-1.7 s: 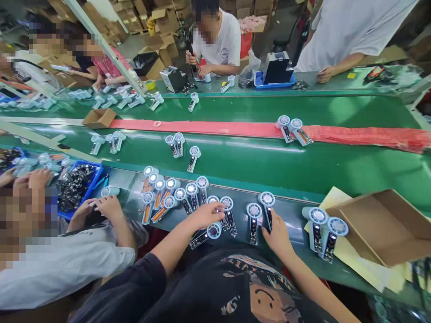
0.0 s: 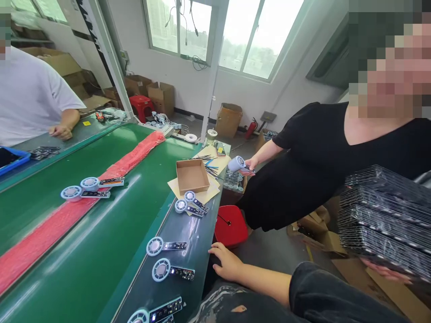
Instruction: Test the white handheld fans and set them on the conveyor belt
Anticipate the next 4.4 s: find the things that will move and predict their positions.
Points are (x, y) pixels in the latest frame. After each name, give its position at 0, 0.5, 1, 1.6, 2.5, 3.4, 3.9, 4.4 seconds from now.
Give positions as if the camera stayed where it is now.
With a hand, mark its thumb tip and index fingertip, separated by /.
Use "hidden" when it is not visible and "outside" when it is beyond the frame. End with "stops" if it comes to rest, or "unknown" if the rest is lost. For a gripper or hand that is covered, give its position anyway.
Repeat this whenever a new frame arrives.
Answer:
white handheld fan: hidden hidden hidden (154, 256) (160, 269) (158, 274) (144, 303) outside
white handheld fan: hidden hidden hidden (170, 262) (175, 256) (178, 258) (168, 276) (142, 319)
white handheld fan: hidden hidden hidden (144, 271) (155, 292) (155, 292) hidden hidden
white handheld fan: (170, 270) (170, 270) (164, 263) (178, 232) stops
right hand: (215, 270)/(205, 254) (204, 271)/(195, 253) (180, 261)/(165, 247) (181, 272)/(175, 264) (183, 273)/(178, 264) (189, 272)/(187, 254) unknown

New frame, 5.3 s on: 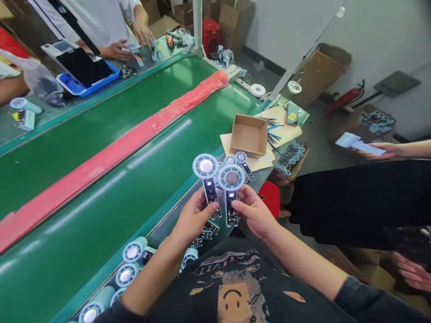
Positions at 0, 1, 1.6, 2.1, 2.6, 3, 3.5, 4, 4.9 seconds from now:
white handheld fan: (207, 178) (185, 216) (189, 224) (202, 218) (206, 216) (195, 216) (198, 214) (195, 214) (199, 216)
white handheld fan: (231, 188) (223, 191) (213, 196) (227, 196) (230, 194) (220, 198) (221, 196) (220, 198) (223, 195)
left hand: (224, 201)/(220, 189) (207, 234)/(200, 217) (217, 241)/(205, 220) (231, 236)/(218, 214) (233, 238)/(219, 215) (222, 227)/(209, 216) (226, 225)/(213, 213) (223, 228)/(209, 215) (225, 235)/(215, 214)
right hand: (231, 201)/(230, 187) (228, 224)/(215, 196) (225, 228)/(212, 200) (236, 227)/(226, 198) (237, 229)/(226, 199) (232, 237)/(216, 198) (232, 231)/(218, 199) (231, 234)/(216, 201) (230, 224)/(222, 200)

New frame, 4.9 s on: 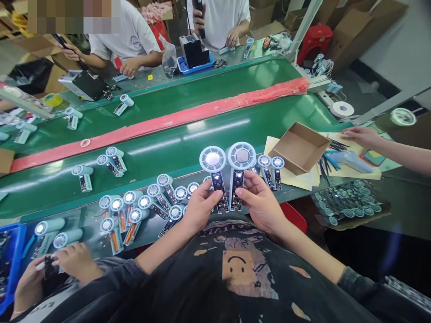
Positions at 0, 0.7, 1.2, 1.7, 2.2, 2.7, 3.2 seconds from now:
white handheld fan: (215, 170) (217, 167) (215, 166) (215, 167) (216, 167) (215, 168) (202, 181)
white handheld fan: (240, 168) (242, 166) (239, 162) (239, 164) (241, 164) (240, 164) (239, 177)
left hand: (226, 191)/(226, 180) (226, 185)/(227, 177) (224, 183)/(226, 176) (224, 184)/(225, 176) (225, 186)/(226, 176) (225, 186)/(226, 176) (209, 195)/(205, 193)
right hand: (233, 189)/(237, 173) (233, 186)/(238, 173) (232, 183)/(236, 169) (232, 184)/(237, 170) (234, 186)/(239, 171) (234, 186)/(239, 171) (233, 192)/(235, 185)

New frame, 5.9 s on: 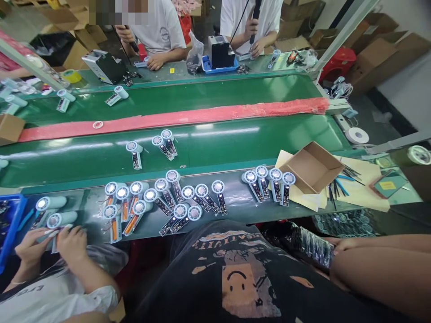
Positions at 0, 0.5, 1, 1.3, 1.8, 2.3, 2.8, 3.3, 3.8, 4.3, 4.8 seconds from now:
white handheld fan: hidden hidden hidden (190, 172) (147, 163) (116, 161) (114, 157) (111, 159) (101, 167) (94, 174) (77, 175)
white handheld fan: hidden hidden (234, 166) (210, 164) (145, 150) (112, 153) (118, 150) (115, 155) (107, 167) (93, 176) (80, 177)
right hand: (42, 217)/(68, 229) (47, 216)/(62, 236) (163, 207)/(167, 188) (216, 183)/(218, 165) (186, 178)/(194, 160) (172, 179)/(183, 162) (171, 180)/(185, 162) (171, 181)/(185, 166) (172, 183)/(189, 172) (169, 187)/(187, 176) (167, 188)/(184, 178)

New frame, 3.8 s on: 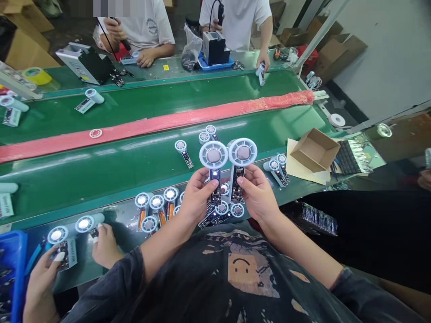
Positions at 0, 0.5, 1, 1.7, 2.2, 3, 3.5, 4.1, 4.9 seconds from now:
white handheld fan: (214, 167) (215, 173) (209, 174) (213, 176) (209, 179) (190, 187) (203, 156) (205, 112) (206, 111)
white handheld fan: (240, 163) (243, 168) (238, 169) (241, 170) (239, 173) (220, 177) (216, 155) (213, 111) (216, 110)
white handheld fan: (182, 152) (182, 152) (182, 152) (182, 152) (182, 152) (182, 152) (182, 152) (212, 146) (202, 169)
white handheld fan: (204, 137) (204, 137) (204, 137) (204, 137) (204, 137) (204, 137) (204, 137) (204, 137) (251, 142)
white handheld fan: (211, 132) (211, 132) (211, 132) (211, 132) (211, 132) (211, 132) (211, 132) (234, 137) (255, 141)
left hand: (221, 180)/(212, 172) (221, 184)/(212, 174) (219, 185)/(212, 173) (221, 190)/(213, 173) (220, 192)/(211, 175) (215, 209)/(214, 175) (221, 185)/(209, 171) (218, 156)/(214, 159) (208, 179)/(202, 179)
right hand: (235, 178)/(241, 166) (236, 182)/(242, 170) (234, 183)/(241, 172) (236, 183)/(242, 172) (234, 186)/(240, 174) (213, 204)/(217, 173) (212, 178)/(210, 164) (209, 120)/(217, 110) (246, 160)/(254, 149)

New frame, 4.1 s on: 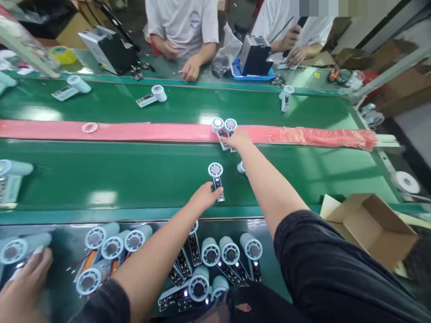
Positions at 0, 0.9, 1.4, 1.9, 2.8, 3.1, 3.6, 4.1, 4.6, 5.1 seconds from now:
white handheld fan: (216, 178) (191, 252) (183, 309) outside hidden hidden hidden hidden hidden hidden
white handheld fan: (242, 167) (268, 197) (269, 252) (289, 300) (137, 273) (129, 279) (111, 292) outside hidden hidden
white handheld fan: (259, 217) (280, 189) (283, 244) (282, 249) (280, 263) stops
left hand: (221, 190)/(217, 190) (186, 250)/(184, 235) (184, 273)/(186, 260) (169, 271)/(179, 260) (149, 281)/(157, 242) (137, 287)/(151, 239) (135, 287)/(148, 239) (129, 288)/(141, 242) (117, 306)/(129, 266) (119, 315)/(132, 272)
right hand: (225, 139)/(238, 129) (258, 205)/(273, 192) (263, 253)/(276, 242) (266, 263)/(281, 251) (164, 269)/(189, 225) (162, 272)/(186, 223) (155, 278)/(182, 226) (148, 291)/(179, 236) (139, 313)/(172, 255) outside/(169, 271)

